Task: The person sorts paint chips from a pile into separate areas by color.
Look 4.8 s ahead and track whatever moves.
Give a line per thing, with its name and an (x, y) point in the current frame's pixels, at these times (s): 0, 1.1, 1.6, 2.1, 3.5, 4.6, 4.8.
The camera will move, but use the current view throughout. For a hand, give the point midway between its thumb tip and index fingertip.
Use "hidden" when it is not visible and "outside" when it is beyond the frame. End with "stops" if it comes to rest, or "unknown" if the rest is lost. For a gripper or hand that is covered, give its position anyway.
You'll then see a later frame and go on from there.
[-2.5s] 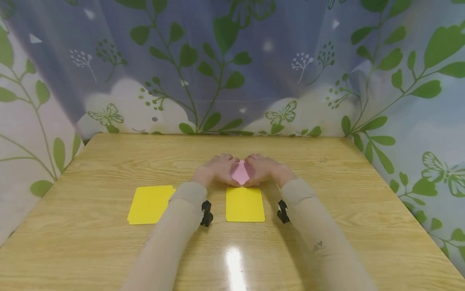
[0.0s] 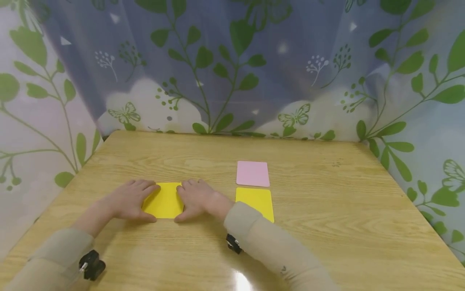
yellow paint chip: (164, 200) (160, 200) (160, 197) (160, 199) (184, 187) (227, 190) (238, 193)
left hand: (163, 199) (164, 198) (164, 199) (166, 199) (185, 190) (224, 192) (233, 196)
right hand: (181, 200) (179, 199) (180, 198) (179, 198) (200, 187) (239, 192) (247, 195)

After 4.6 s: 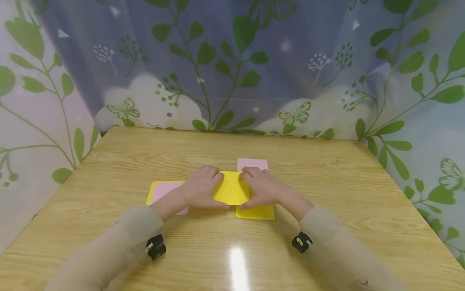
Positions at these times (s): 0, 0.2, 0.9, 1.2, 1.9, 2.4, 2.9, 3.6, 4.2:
yellow paint chip: (232, 188) (244, 192) (260, 203) (259, 203) (260, 202) (256, 204) stops
left hand: (225, 190) (234, 193) (248, 203) (250, 201) (250, 201) (230, 188) (188, 187) (164, 198) (168, 196)
right hand: (240, 190) (248, 193) (260, 201) (261, 202) (262, 202) (247, 187) (214, 182) (184, 197) (185, 196)

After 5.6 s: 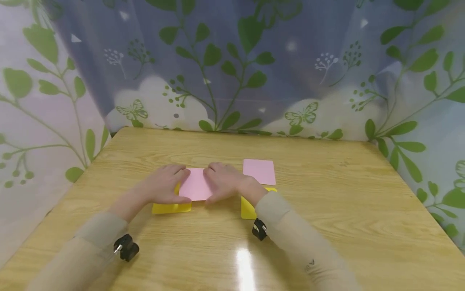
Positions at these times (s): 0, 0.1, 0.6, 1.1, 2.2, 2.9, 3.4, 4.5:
pink paint chip: (195, 184) (201, 183) (228, 176) (251, 168) (259, 171) stops
yellow paint chip: (171, 207) (171, 207) (171, 207) (171, 207) (171, 207) (171, 207) (171, 207) (176, 196)
left hand: (193, 184) (198, 184) (220, 178) (242, 169) (252, 170) (247, 166) (222, 169) (171, 193)
right hand: (207, 185) (212, 184) (236, 178) (257, 170) (265, 171) (265, 168) (252, 167) (194, 190)

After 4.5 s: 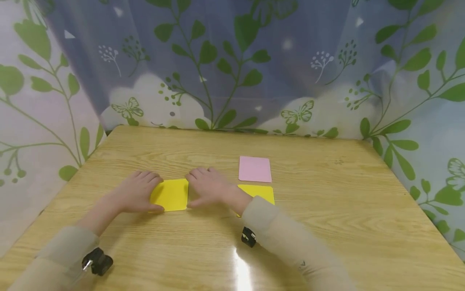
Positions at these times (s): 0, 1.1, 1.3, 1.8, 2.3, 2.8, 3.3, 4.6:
yellow paint chip: (171, 195) (170, 195) (169, 194) (169, 193) (168, 193) (171, 192) (172, 191) (195, 181)
left hand: (167, 192) (167, 194) (168, 193) (166, 193) (168, 192) (173, 191) (174, 190) (193, 183)
right hand: (190, 188) (185, 193) (184, 192) (183, 192) (182, 191) (183, 190) (185, 189) (207, 183)

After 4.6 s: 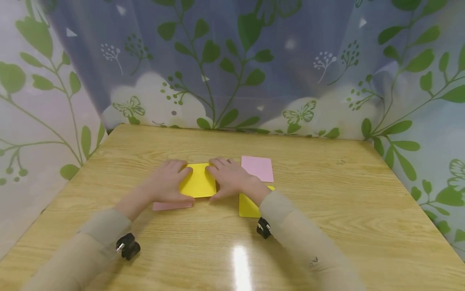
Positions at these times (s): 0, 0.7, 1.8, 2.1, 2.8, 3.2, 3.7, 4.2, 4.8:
yellow paint chip: (198, 180) (225, 186) (257, 201) (257, 201) (257, 202) (262, 197) stops
pink paint chip: (171, 205) (171, 205) (171, 205) (171, 205) (171, 205) (171, 205) (171, 205) (171, 205) (171, 193)
left hand: (195, 182) (220, 188) (250, 201) (250, 200) (249, 200) (243, 194) (198, 182) (173, 190) (170, 192)
right hand: (209, 182) (233, 188) (263, 202) (263, 201) (263, 201) (257, 193) (227, 178) (198, 186) (186, 191)

